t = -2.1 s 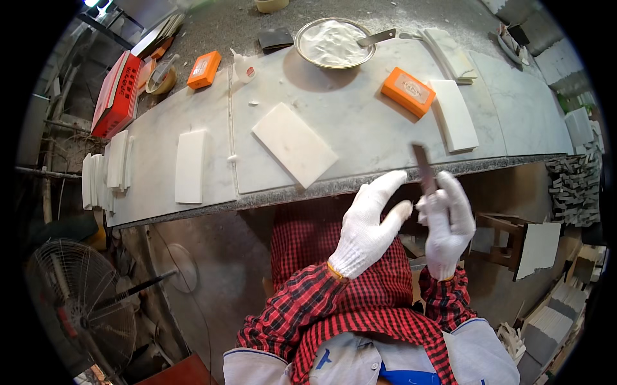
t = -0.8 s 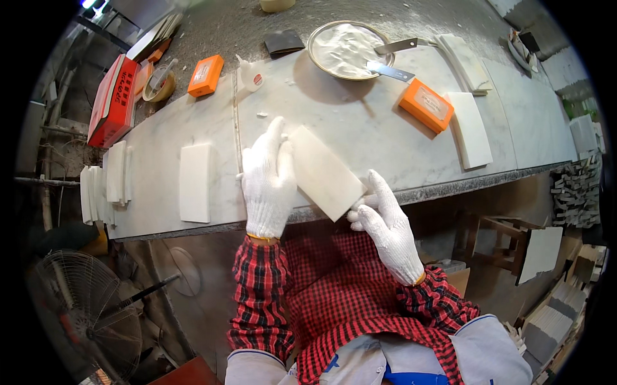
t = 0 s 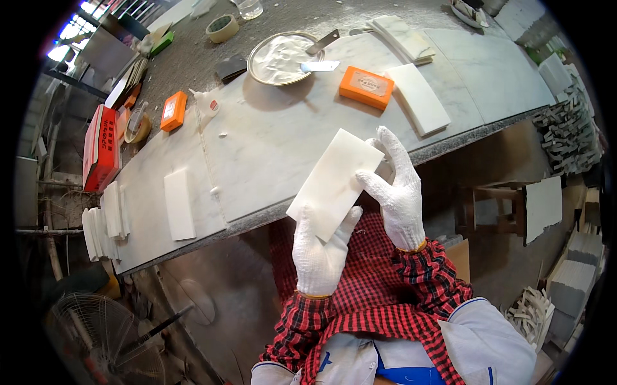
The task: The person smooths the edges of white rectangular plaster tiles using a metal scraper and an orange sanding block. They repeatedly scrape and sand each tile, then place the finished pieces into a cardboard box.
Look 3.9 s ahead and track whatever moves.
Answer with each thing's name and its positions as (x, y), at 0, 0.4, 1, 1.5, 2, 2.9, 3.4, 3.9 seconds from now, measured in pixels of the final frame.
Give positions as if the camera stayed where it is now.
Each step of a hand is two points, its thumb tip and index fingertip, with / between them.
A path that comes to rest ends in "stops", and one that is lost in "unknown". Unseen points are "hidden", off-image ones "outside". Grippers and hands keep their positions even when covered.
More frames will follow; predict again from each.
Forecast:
white rectangular tile: (335, 184) (351, 188) (379, 199) (389, 207) (375, 200) (323, 172) (318, 178) (323, 180)
right hand: (359, 176)/(378, 132) (361, 195)/(387, 132) (418, 148)/(413, 132) (409, 139)/(401, 127) (365, 190)/(367, 128) (363, 190)/(371, 152) (353, 176)/(350, 159) (363, 175)/(356, 161)

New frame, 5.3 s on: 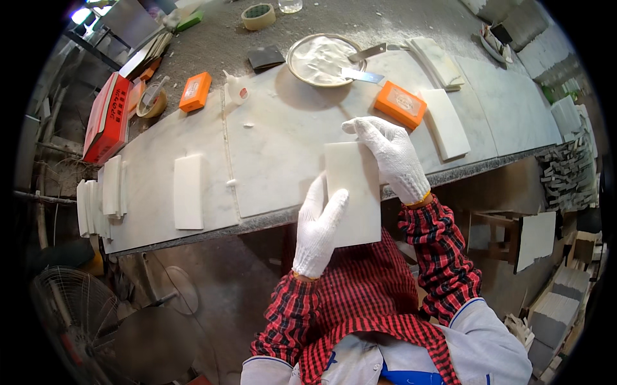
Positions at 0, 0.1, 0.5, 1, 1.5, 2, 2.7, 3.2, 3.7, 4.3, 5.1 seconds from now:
white rectangular tile: (353, 194) (345, 186) (325, 161) (322, 158) (321, 158) (320, 156) (321, 157) (322, 158) (325, 157) (297, 163) (277, 186)
metal scraper blade: (362, 76) (362, 76) (362, 76) (353, 76) (349, 75) (345, 80) (334, 120) (333, 120) (345, 131) (357, 77) (354, 75)
left hand: (341, 192)/(336, 171) (331, 182)/(324, 161) (314, 158)/(303, 145) (311, 158)/(300, 140) (308, 159)/(297, 140) (305, 158)/(300, 139) (306, 157)/(301, 139) (307, 158)/(300, 140) (309, 158)/(303, 139) (281, 163)/(280, 144) (261, 189)/(258, 171)
right hand: (359, 122)/(347, 131) (368, 115)/(351, 118) (384, 84)/(390, 73) (366, 77)/(362, 72) (372, 75)/(364, 72) (369, 76)/(361, 76) (360, 116)/(350, 114) (361, 118)/(353, 111) (366, 121)/(359, 120) (371, 69)/(373, 52) (257, 102)/(264, 89)

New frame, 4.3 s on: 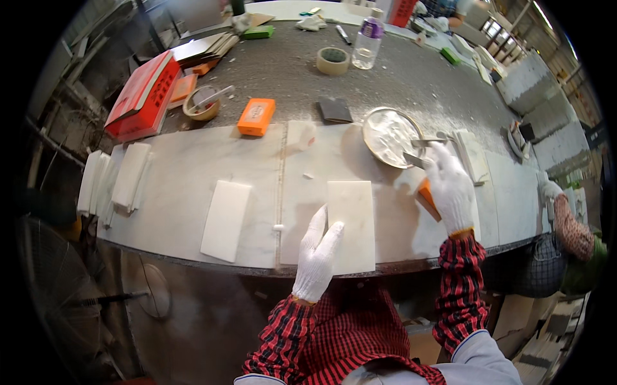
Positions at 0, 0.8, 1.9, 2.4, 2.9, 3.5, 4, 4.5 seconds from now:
white rectangular tile: (351, 226) (326, 241) (348, 244) stops
small translucent glue bottle: (306, 136) (318, 142) (371, 228) (370, 227) (370, 227) (370, 226) (371, 228) (360, 155)
left hand: (339, 224)/(336, 202) (311, 241)/(307, 221) (332, 242)/(331, 221) (333, 242)/(331, 222) unknown
right hand: (431, 160)/(436, 144) (322, 153)/(328, 140) (385, 226)/(381, 223) (383, 225)/(380, 222) (382, 224)/(379, 222) (383, 224)/(381, 222) (384, 224)/(381, 223) (362, 163)/(359, 153)

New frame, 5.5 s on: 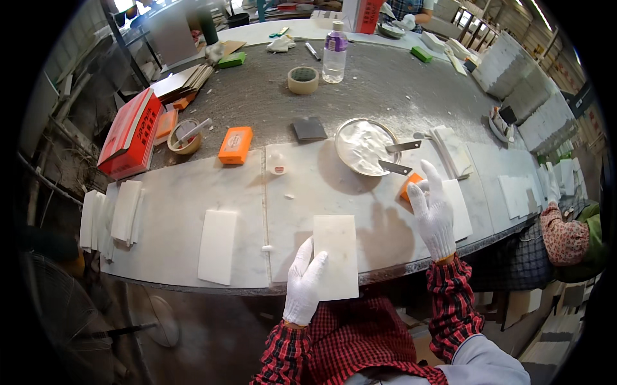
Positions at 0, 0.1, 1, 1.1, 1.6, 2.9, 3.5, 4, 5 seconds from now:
white rectangular tile: (335, 256) (345, 248) (384, 193) (389, 184) (407, 192) (349, 255) stops
metal scraper blade: (395, 168) (395, 168) (405, 152) (420, 135) (454, 146) (412, 246) (412, 245) (411, 242) (361, 235)
left hand: (324, 254)/(324, 235) (330, 245)/(333, 227) (365, 187)/(372, 178) (370, 180)/(379, 173) (396, 185)/(396, 174) (307, 233)/(281, 192) (233, 207)/(230, 211) (297, 248)/(296, 217) (352, 277)/(347, 228)
right hand: (412, 187)/(422, 164) (404, 173)/(406, 161) (424, 161)/(419, 151) (437, 155)/(436, 141) (469, 170)/(468, 158) (417, 259)/(418, 244) (417, 257)/(418, 244) (420, 253)/(416, 242) (378, 236)/(370, 227)

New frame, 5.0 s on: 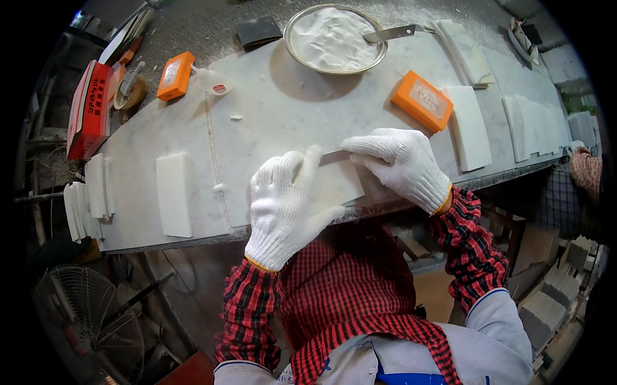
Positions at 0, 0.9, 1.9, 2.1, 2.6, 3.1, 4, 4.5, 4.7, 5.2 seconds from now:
metal scraper blade: (335, 157) (337, 168) (432, 160) (428, 162) (331, 147) (334, 174) (351, 152) (339, 150) (332, 151) (345, 148)
left hand: (332, 211)/(315, 149) (334, 210)/(320, 153) (341, 207)/(327, 152) (296, 180)/(256, 132) (329, 205)/(287, 148) (328, 204)/(286, 150) (302, 234)/(288, 216) (301, 220)/(249, 186) stops
right hand: (361, 157)/(350, 145) (365, 175)/(352, 158) (445, 182)/(441, 166) (442, 185)/(437, 169) (362, 161)/(346, 140) (369, 181)/(354, 163) (370, 170)/(371, 149) (363, 165)/(355, 143) (353, 171)/(345, 147) (358, 167)/(351, 145)

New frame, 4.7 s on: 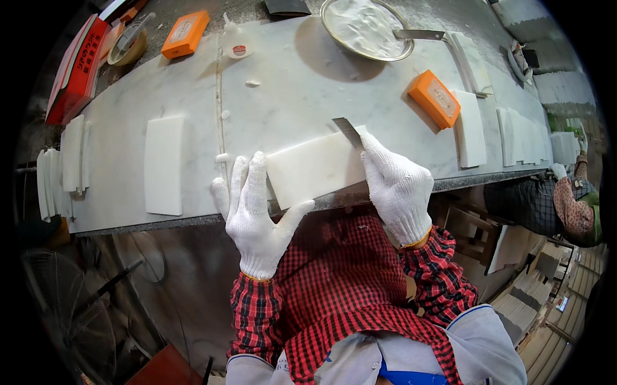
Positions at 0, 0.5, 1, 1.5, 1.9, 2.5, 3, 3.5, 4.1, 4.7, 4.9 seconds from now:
white rectangular tile: (318, 167) (318, 167) (318, 167) (318, 167) (318, 167) (318, 167) (318, 167) (318, 167) (353, 200) (367, 224) (367, 220)
metal scraper blade: (349, 133) (362, 132) (352, 127) (332, 137) (337, 132) (419, 146) (330, 181) (396, 54) stops
left hand: (307, 201)/(259, 158) (305, 201)/(260, 158) (306, 202)/(262, 158) (307, 199)/(259, 158) (309, 200)/(262, 161) (386, 221)/(391, 165) (340, 180)/(292, 119) (286, 215)/(263, 157) (363, 248)/(310, 209) (358, 214)/(366, 178) (353, 215)/(366, 179)
right hand: (370, 154)/(366, 130) (375, 151)/(371, 129) (372, 145)/(369, 126) (360, 159)/(353, 135) (361, 151)/(356, 132) (425, 173)/(420, 152) (367, 218)/(359, 191) (410, 51)/(398, 47) (388, 225)/(372, 207) (389, 245)/(377, 221) (384, 240)/(407, 200)

